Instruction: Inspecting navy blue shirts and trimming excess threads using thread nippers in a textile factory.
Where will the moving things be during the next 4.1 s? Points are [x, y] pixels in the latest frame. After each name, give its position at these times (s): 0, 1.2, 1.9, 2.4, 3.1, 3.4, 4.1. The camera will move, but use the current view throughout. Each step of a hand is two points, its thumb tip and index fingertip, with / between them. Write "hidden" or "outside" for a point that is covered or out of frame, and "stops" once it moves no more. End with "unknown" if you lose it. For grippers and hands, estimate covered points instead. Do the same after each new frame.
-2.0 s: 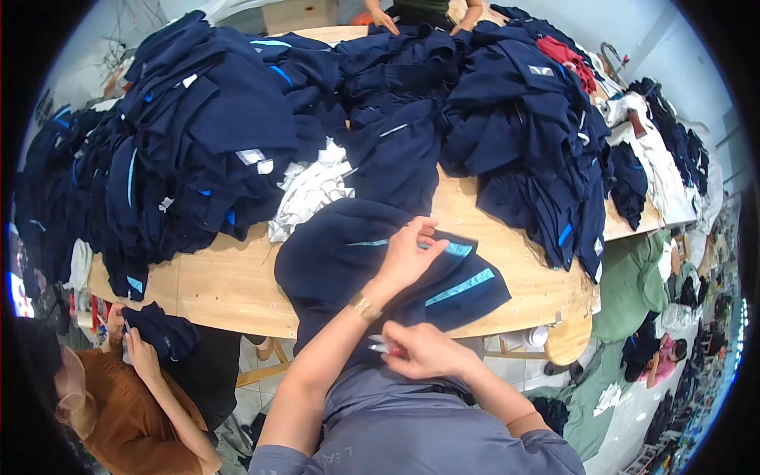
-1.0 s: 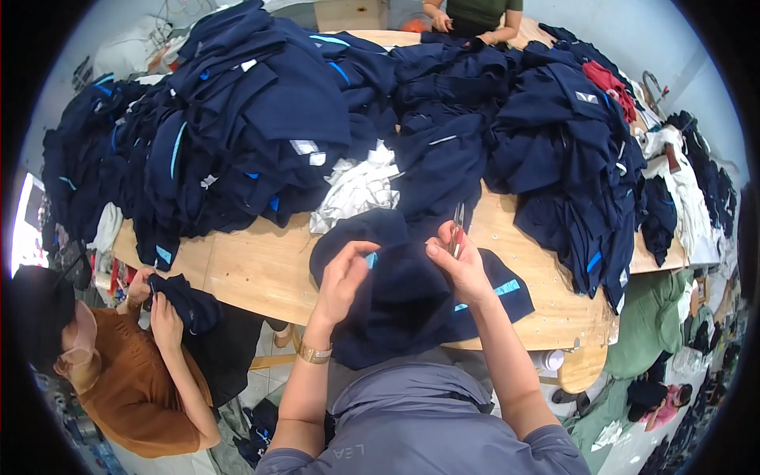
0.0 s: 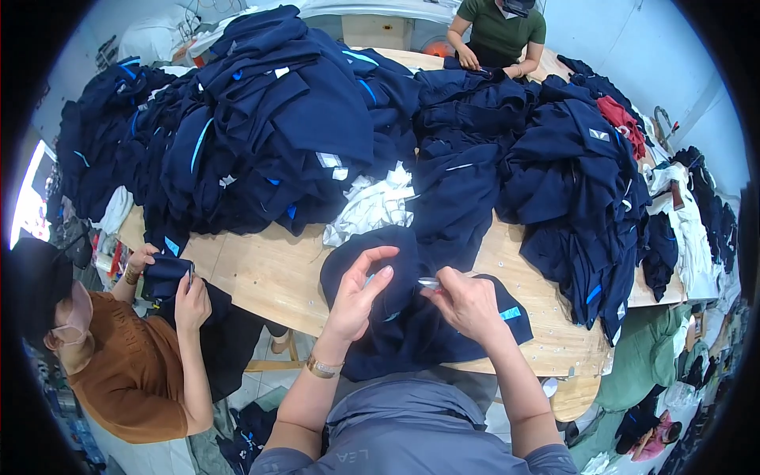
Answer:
red-handled thread nippers: [431, 284] [430, 284] [428, 285] [429, 288] [427, 288] [443, 275] [575, 281]
navy garment with light blue stripes: [410, 309] [416, 316] [419, 318] [417, 320] [413, 320] [410, 318] [439, 298]
left hand: [392, 271]/[396, 253] [397, 270]/[403, 251] [399, 272]/[405, 252] [402, 270]/[408, 247] [405, 271]/[412, 248] [401, 265]/[410, 244] [398, 304]/[400, 287]
right hand: [425, 292]/[445, 286] [431, 290]/[446, 281] [435, 293]/[448, 283] [437, 294]/[448, 283] [438, 293]/[448, 284] [440, 287]/[449, 275] [557, 270]/[558, 264]

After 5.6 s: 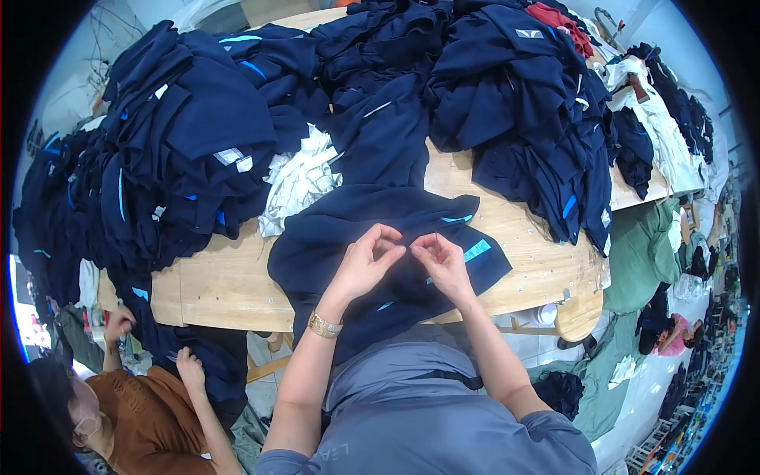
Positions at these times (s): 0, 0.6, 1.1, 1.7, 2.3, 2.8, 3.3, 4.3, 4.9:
red-handled thread nippers: hidden [522, 231] [454, 250] [461, 247] [494, 227] [522, 232] [506, 230] [580, 240] [506, 218]
navy garment with light blue stripes: [386, 267] [331, 295] [331, 295] [331, 295] [331, 295] [310, 213] [117, 87] [134, 84] hidden
navy garment with white stripes: [382, 137] [382, 137] [382, 137] [382, 137] [382, 137] [382, 137] [382, 137] [438, 257] [430, 259]
left hand: [397, 248]/[394, 241] [336, 269]/[340, 257] [323, 64]/[307, 51] [308, 74]/[301, 40] [305, 272]/[281, 255] [214, 64]/[234, 86] [94, 102]/[99, 114] [419, 299]/[413, 267] [327, 220]/[314, 218]
right hand: [414, 250]/[415, 247] [507, 224]/[493, 233] [436, 249]/[424, 259] [440, 244]/[429, 253] [475, 219]/[459, 228] [532, 205]/[516, 208] [490, 220]/[477, 225] [571, 226]/[557, 222] [496, 213]/[495, 203]

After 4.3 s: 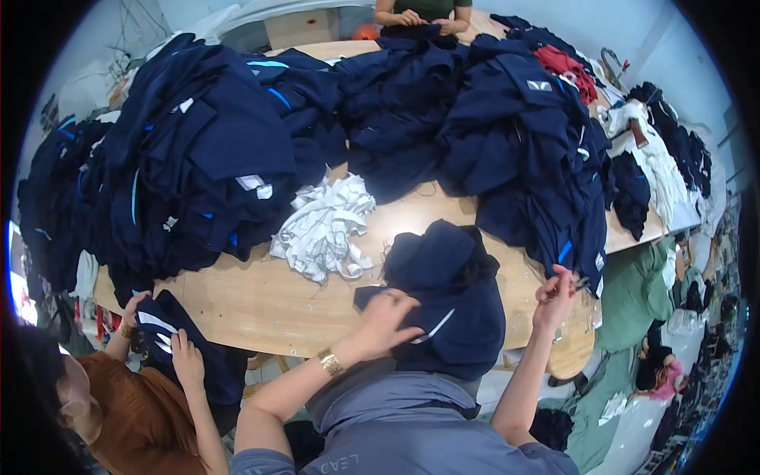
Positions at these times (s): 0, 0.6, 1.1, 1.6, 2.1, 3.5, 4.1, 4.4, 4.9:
red-handled thread nippers: [575, 285] [506, 262] [491, 260] [465, 256] hidden [468, 258] [474, 211] [468, 208] [398, 257]
navy garment with white stripes: [442, 297] [433, 298] [436, 299] [406, 308] [411, 301] [392, 311] [407, 308] [409, 305] [398, 311]
bunch of white labels: [324, 226] [317, 209] [321, 217] stops
left hand: [420, 334]/[417, 304] [338, 252]/[324, 249] [426, 289]/[420, 275] [348, 310]/[349, 291] [354, 313]/[358, 300] [303, 307]/[294, 297] [371, 278]/[353, 270] [379, 297]/[356, 291] [363, 312]/[358, 308]
right hand: [567, 272]/[554, 268] [497, 258]/[497, 248] [436, 279]/[436, 273] [446, 253]/[438, 265] [380, 288]/[381, 285] [459, 260]/[459, 269] [452, 216]/[468, 215] [449, 211]/[467, 205] [377, 271]/[390, 263]

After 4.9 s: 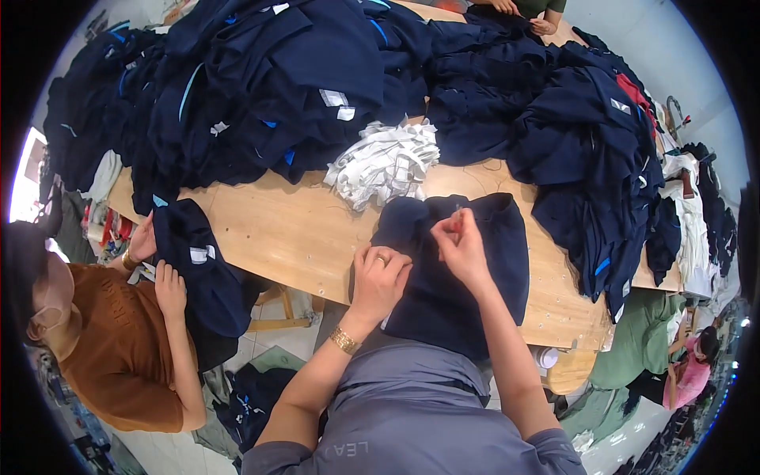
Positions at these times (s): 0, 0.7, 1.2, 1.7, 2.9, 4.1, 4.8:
red-handled thread nippers: [457, 221] [474, 231] [518, 195] [699, 189] [487, 265] [533, 214] hidden
navy garment with white stripes: [445, 275] [445, 275] [451, 273] [525, 161] [456, 208] [445, 219] [464, 215]
left hand: [407, 268]/[405, 262] [402, 273]/[396, 264] [424, 228]/[409, 200] [351, 136]/[342, 113] [397, 228]/[395, 211] [421, 212]/[440, 213] [428, 229]/[445, 235]
right hand: [433, 230]/[448, 225] [444, 254]/[466, 248] [494, 197]/[513, 200] [675, 192]/[684, 202] [474, 261]/[487, 257] [515, 209]/[509, 206] [466, 251]/[465, 243]

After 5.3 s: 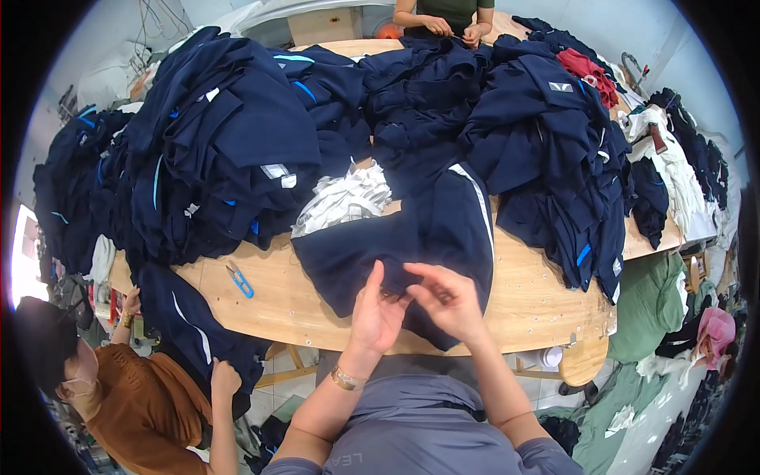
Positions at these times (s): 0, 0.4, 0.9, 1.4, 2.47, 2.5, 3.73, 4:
red-handled thread nippers: hidden hidden [418, 315] [417, 281] [407, 289] stops
navy garment with white stripes: [410, 247] [405, 249] [402, 253] stops
left hand: [375, 265]/[396, 266] [367, 263]/[390, 260] [373, 271]/[389, 277] [360, 274]/[375, 271] [368, 280]/[377, 295] [368, 280]/[377, 295] [365, 281]/[375, 284] [367, 282]/[375, 287]
right hand: [416, 290]/[412, 271] [411, 330]/[409, 327] [408, 307]/[396, 293] [403, 296]/[412, 281] [404, 298]/[417, 288] stops

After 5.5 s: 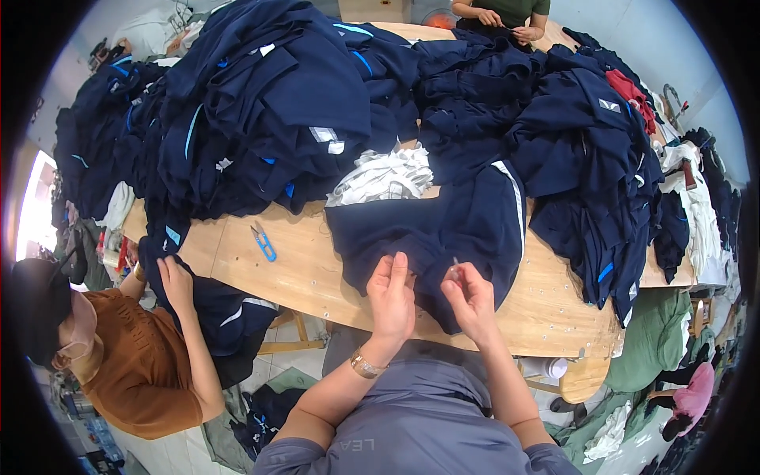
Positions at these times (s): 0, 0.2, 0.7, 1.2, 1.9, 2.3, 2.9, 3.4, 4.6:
red-handled thread nippers: [457, 272] [439, 277] [437, 271] [450, 270] [469, 273] [467, 272] [471, 272] [469, 270] [448, 277]
navy garment with white stripes: [433, 237] [433, 238] [433, 237] [442, 237] [451, 237] [450, 239] [448, 241] [447, 240] [444, 235]
left hand: [399, 253]/[407, 261] [399, 257]/[407, 265] [402, 259]/[405, 268] [408, 260]/[419, 258] [438, 283]/[431, 271] [439, 284]/[431, 273] [427, 277]/[426, 268] [433, 281]/[425, 270] [414, 259]/[424, 257]
right hand: [443, 282]/[450, 282] [429, 287]/[447, 284] [434, 278]/[448, 277] [435, 270]/[435, 273] [452, 274]/[449, 278] [451, 275]/[450, 281] [450, 276]/[446, 280] [448, 276]/[445, 281] [440, 285]/[455, 281]

